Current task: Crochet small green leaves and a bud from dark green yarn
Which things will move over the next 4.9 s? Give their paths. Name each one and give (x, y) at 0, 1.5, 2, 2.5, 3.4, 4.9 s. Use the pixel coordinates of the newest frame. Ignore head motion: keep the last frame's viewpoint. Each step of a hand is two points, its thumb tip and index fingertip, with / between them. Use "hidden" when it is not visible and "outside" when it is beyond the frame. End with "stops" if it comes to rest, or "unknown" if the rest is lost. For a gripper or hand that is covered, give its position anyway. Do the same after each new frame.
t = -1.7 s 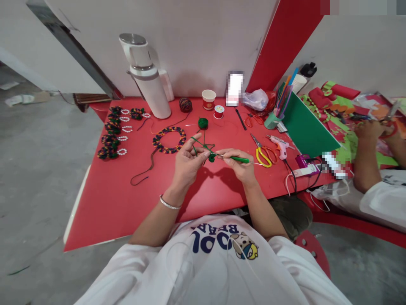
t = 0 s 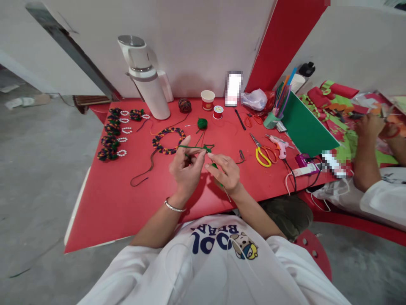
green-handled crochet hook: (218, 175) (228, 165) (228, 166) (234, 159) (235, 156) (232, 171)
left hand: (204, 151)/(191, 135) (208, 150)/(196, 132) (205, 148)/(194, 134) (209, 151)/(200, 133) (209, 154)/(205, 137) (212, 152)/(199, 132)
right hand: (210, 170)/(202, 169) (218, 160)/(214, 158) (217, 160)/(212, 157) (219, 157)/(217, 153) (222, 156)/(220, 154) (218, 164)/(211, 160)

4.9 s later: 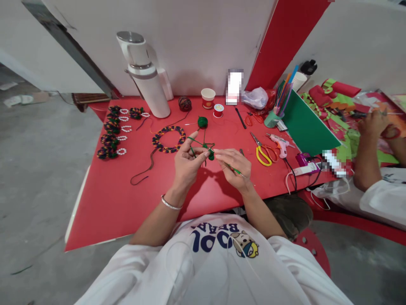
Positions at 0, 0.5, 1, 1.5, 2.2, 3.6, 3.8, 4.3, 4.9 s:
green-handled crochet hook: (233, 169) (231, 170) (220, 175) (230, 167) (237, 165) (237, 171) (237, 172) (236, 175) (228, 178)
right hand: (219, 162)/(212, 159) (218, 164)/(211, 161) (213, 163)/(204, 156) (214, 163)/(210, 162) (220, 164)/(216, 164) (222, 165)/(215, 164) (221, 166)/(214, 164) (221, 167)/(215, 163) (218, 168)/(211, 165)

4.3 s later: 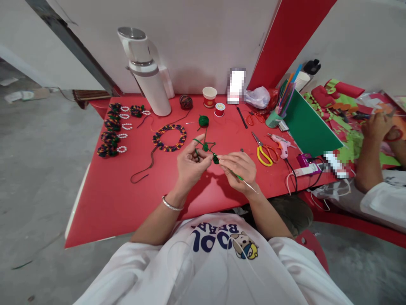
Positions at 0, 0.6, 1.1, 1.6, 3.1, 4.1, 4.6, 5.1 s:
green-handled crochet hook: (237, 175) (229, 178) (238, 168) (248, 165) (250, 160) (247, 160) (245, 162) (243, 163)
small dark green crochet piece: (216, 159) (215, 158) (214, 161) (216, 169) (216, 165) stops
left hand: (217, 156)/(206, 135) (217, 155)/(201, 130) (214, 158)/(207, 134) (217, 164)/(214, 140) (217, 161)/(217, 144) stops
right hand: (222, 167)/(216, 163) (219, 168)/(212, 165) (221, 165)/(216, 164) (228, 167)/(225, 166) (235, 160)/(231, 159) (231, 159)/(227, 159) (229, 161)/(224, 160) (226, 162)/(221, 160)

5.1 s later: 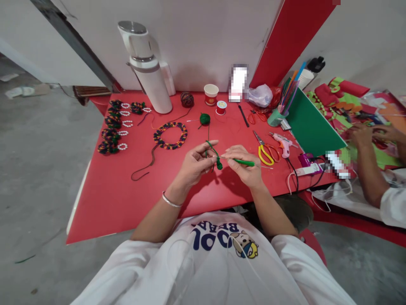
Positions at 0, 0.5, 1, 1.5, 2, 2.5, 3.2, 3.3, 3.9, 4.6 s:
green-handled crochet hook: (244, 162) (240, 166) (244, 161) (245, 162) (236, 166) (243, 165) (242, 164) (241, 164) (238, 166) (237, 163)
left hand: (220, 159)/(218, 143) (222, 162)/(219, 143) (220, 158)/(216, 141) (219, 156)/(216, 141) (223, 160)/(217, 140) (225, 164)/(217, 138) (224, 166)/(216, 135) (225, 167)/(216, 136) (224, 162)/(212, 133) (220, 154)/(211, 136)

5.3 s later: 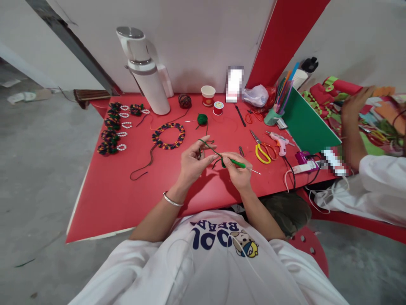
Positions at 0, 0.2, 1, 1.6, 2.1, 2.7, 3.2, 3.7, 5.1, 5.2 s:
green-handled crochet hook: (236, 163) (236, 167) (266, 177) (262, 175) (256, 179) (264, 172) (253, 179) (262, 187) (273, 189) (274, 191)
small dark green crochet piece: (223, 163) (223, 167) (250, 175) (246, 173) (239, 175) (248, 169) (238, 174) (247, 175) (258, 173) (259, 176)
left hand: (220, 155)/(211, 136) (222, 157)/(212, 136) (195, 166)/(188, 152) (210, 206)/(217, 189) (226, 166)/(218, 172) (222, 173)/(226, 160) (183, 147)/(195, 137) (237, 165)/(232, 147) (210, 155)/(215, 146) (197, 144)/(203, 141)
right hand: (224, 157)/(220, 155) (223, 161)/(219, 160) (253, 168)/(248, 166) (248, 168)/(243, 165) (241, 170)/(236, 166) (251, 164)/(248, 160) (240, 169)/(237, 166) (250, 174)/(250, 169) (260, 174)/(262, 169) (261, 176)/(263, 171)

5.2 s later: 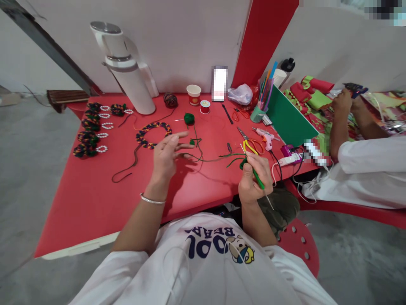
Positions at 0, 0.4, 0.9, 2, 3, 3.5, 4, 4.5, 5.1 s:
green-handled crochet hook: (258, 178) (256, 176) (250, 177) (241, 176) (241, 158) (240, 154) (242, 154) (236, 169) (231, 171)
small dark green crochet piece: (243, 164) (240, 164) (235, 167) (231, 161) (216, 163) (212, 164) (212, 164) (210, 158) (208, 163)
left hand: (182, 138)/(188, 136) (232, 177)/(235, 140) (206, 147)/(205, 120) (233, 160)/(225, 133) (219, 163)/(217, 140) (215, 163)/(216, 142) (214, 166)/(216, 143) (212, 160)/(212, 143) (212, 161)/(211, 142)
right hand: (245, 165)/(246, 159) (242, 164)/(242, 157) (238, 166)/(236, 160) (231, 164)/(230, 160) (230, 157)/(223, 159) (233, 156)/(228, 160) (234, 157)/(228, 162) (220, 167)/(216, 168) (216, 172)/(212, 168)

